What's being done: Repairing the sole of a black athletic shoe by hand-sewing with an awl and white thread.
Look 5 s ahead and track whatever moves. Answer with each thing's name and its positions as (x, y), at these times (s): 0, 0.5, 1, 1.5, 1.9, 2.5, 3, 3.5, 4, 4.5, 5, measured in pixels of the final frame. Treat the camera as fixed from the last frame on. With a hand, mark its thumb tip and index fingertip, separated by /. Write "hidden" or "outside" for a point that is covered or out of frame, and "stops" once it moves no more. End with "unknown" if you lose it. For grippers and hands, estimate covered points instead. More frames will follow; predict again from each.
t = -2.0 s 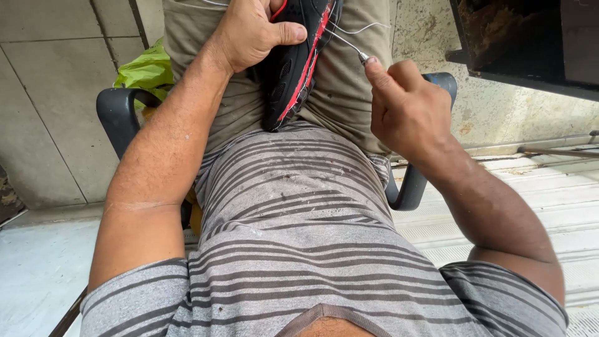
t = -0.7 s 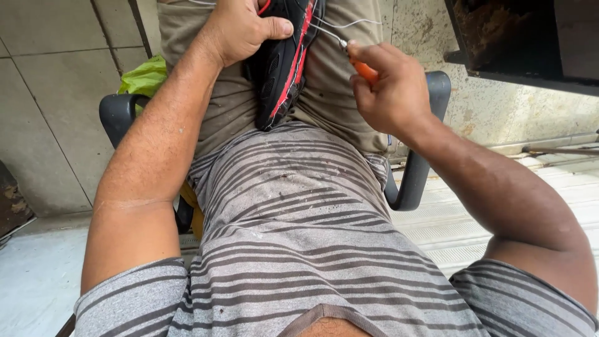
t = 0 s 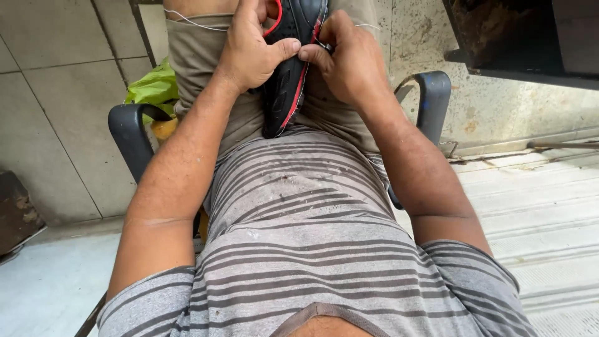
black athletic shoe with red trim: (290, 61) (298, 44) (311, 68) (304, 59) (300, 62) (301, 63) (292, 57) (290, 50) (289, 57) stops
orange-handled awl: (326, 45) (345, 16) hidden hidden hidden hidden (435, 39) (301, 109) (312, 109) (319, 126) (344, 141)
white thread: (195, 22) (195, 22) (195, 22) outside (198, 20) (200, 16) (355, 2) (331, 67) (372, 10) (364, 11) (364, 11)
left hand: (297, 42)/(284, 5) (308, 15)/outside (335, 40)/outside outside (296, 13)/(289, 3) (319, 45)/(293, 39) (316, 45)/(278, 16) (314, 47)/(281, 8) (312, 50)/(280, 15) (307, 53)/(280, 15) (304, 54)/(276, 20)
right hand: (302, 49)/(330, 42) (313, 25)/(340, 13) (334, 27)/(344, 33) (337, 29)/(347, 28) (332, 25)/(342, 29) (328, 35)/(336, 25) (340, 22)/(380, 28) (309, 169)/(306, 134) (328, 136)/(321, 115) (307, 150)/(323, 97) (381, 114)/(545, 20)

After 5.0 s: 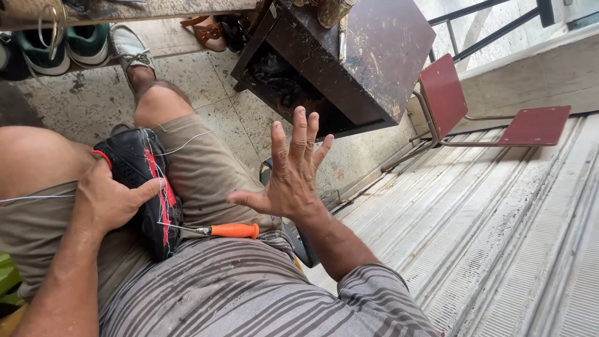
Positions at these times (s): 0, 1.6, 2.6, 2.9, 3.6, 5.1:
orange-handled awl: (227, 230) (227, 230) (227, 230) (227, 230) (227, 230) (230, 192)
white thread: (185, 143) (163, 157) (205, 142) (42, 217) (194, 174) (194, 174)
left hand: (160, 182)/(125, 166) (159, 182)/(119, 161) outside outside unknown
right hand: (228, 202)/(277, 124) (183, 160)/(185, 151) (291, 125)/(286, 121) (134, 207)/(155, 145) (134, 201)/(149, 157) (227, 200)/(213, 184)

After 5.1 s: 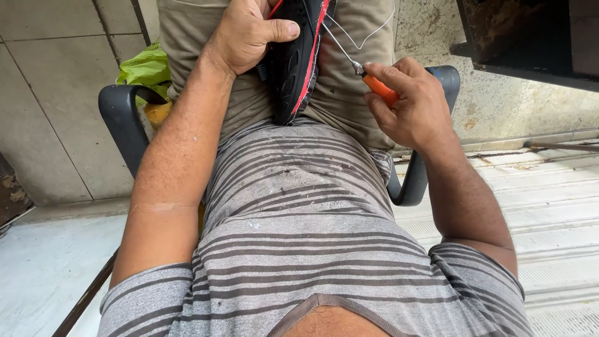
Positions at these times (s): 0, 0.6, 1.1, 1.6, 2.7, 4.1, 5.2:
black athletic shoe with red trim: (298, 49) (299, 46) (299, 46) (302, 45) (295, 45) (297, 35) (313, 23)
orange-handled awl: (376, 86) (383, 72) (384, 68) (393, 42) (340, 21) hidden (456, 68)
left hand: (300, 32)/outside (302, 30)/(304, 1) (302, 30)/(304, 3) (305, 31)/(311, 5) (302, 22)/(304, 12) (303, 25)/outside outside
right hand: (370, 96)/(366, 68) (383, 77)/(374, 57) (388, 74)/(377, 56) (397, 54)/(401, 43) (370, 57)/(341, 17) (352, 53)/(317, 14) (363, 4)/outside

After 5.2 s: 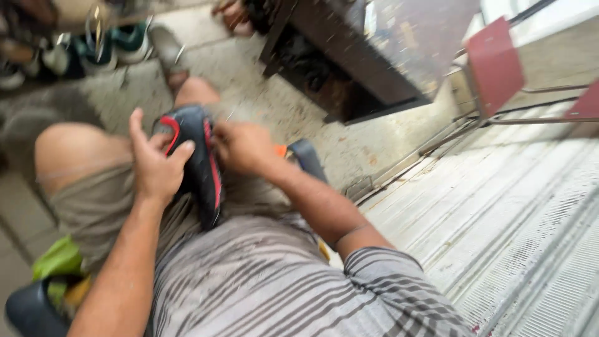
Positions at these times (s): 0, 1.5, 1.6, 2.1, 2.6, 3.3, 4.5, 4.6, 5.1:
black athletic shoe with red trim: (197, 161) (216, 170) (214, 171) (205, 172) (205, 173) (204, 176) (196, 176) (192, 178) (189, 184)
orange-handled awl: (279, 151) (281, 145) (282, 145) (285, 145) (289, 149) (288, 152) (345, 124) (338, 131) (303, 174)
white thread: (80, 172) (80, 172) (80, 172) (80, 172) (110, 163) hidden (236, 141) (236, 140) (226, 168)
left hand: (189, 145)/(141, 113) (222, 192)/(136, 42) (238, 197)/(133, 99) (180, 154)/(136, 122) (49, 179)/(63, 181) (192, 167)/(182, 154) (201, 163)/(180, 162) (196, 165)/(181, 161) (184, 176)/(184, 161)
right hand: (213, 141)/(217, 135) (219, 149)/(222, 143) (219, 154)/(221, 148) (217, 148)/(222, 143) (218, 151)/(221, 148) (216, 153)/(221, 151) (256, 146)/(284, 133) (258, 157)/(266, 134) (252, 205)/(237, 181)

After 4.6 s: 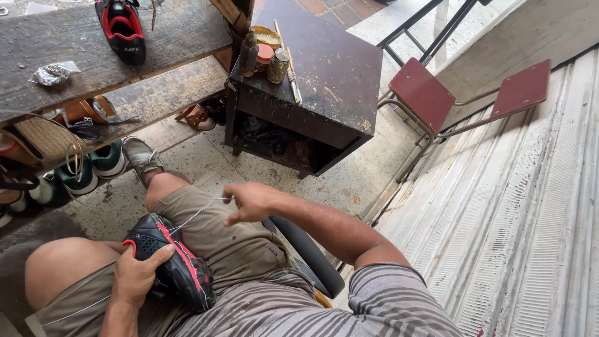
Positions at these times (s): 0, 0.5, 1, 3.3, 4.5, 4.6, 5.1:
black athletic shoe with red trim: (170, 260) (168, 268) (163, 268) (149, 287) (170, 279) stops
orange-handled awl: (281, 183) (255, 229) (227, 279) stops
white thread: (197, 213) (189, 239) (190, 250) (190, 250) (190, 250) (190, 250) (185, 246)
left hand: (171, 247)/(158, 247) (162, 260)/(161, 247) (161, 259)/(159, 246) (150, 272)/(142, 257) (171, 259)/(164, 256) stops
right hand: (224, 223)/(229, 202) (225, 268)/(206, 250) (385, 70)/(352, 79) unknown

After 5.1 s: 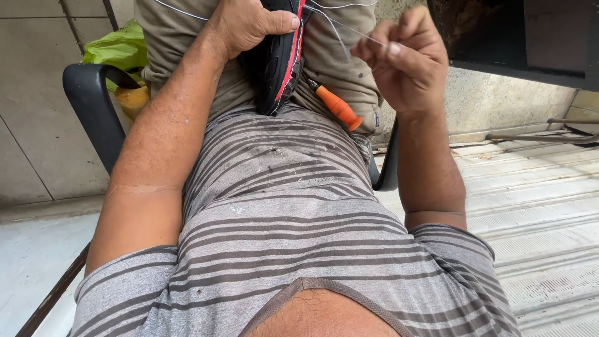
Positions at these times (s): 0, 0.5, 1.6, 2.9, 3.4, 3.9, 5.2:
black athletic shoe with red trim: (279, 45) (283, 37) (277, 30) (275, 15) (284, 24) (291, 23) (285, 34)
orange-handled awl: (334, 103) (334, 103) (334, 103) (334, 103) (334, 103) (338, 94) (370, 71)
white thread: (346, 28) (338, 8) outside hidden (353, 21) stops
left hand: (303, 25)/(293, 14) (298, 27)/outside (226, 34)/(207, 6) unknown
right hand: (387, 49)/(404, 37) (330, 23)/outside (458, 14)/(456, 25) (278, 26)/(311, 3) (291, 29)/(331, 9) (325, 102)/(335, 81) (370, 77)/(363, 62)

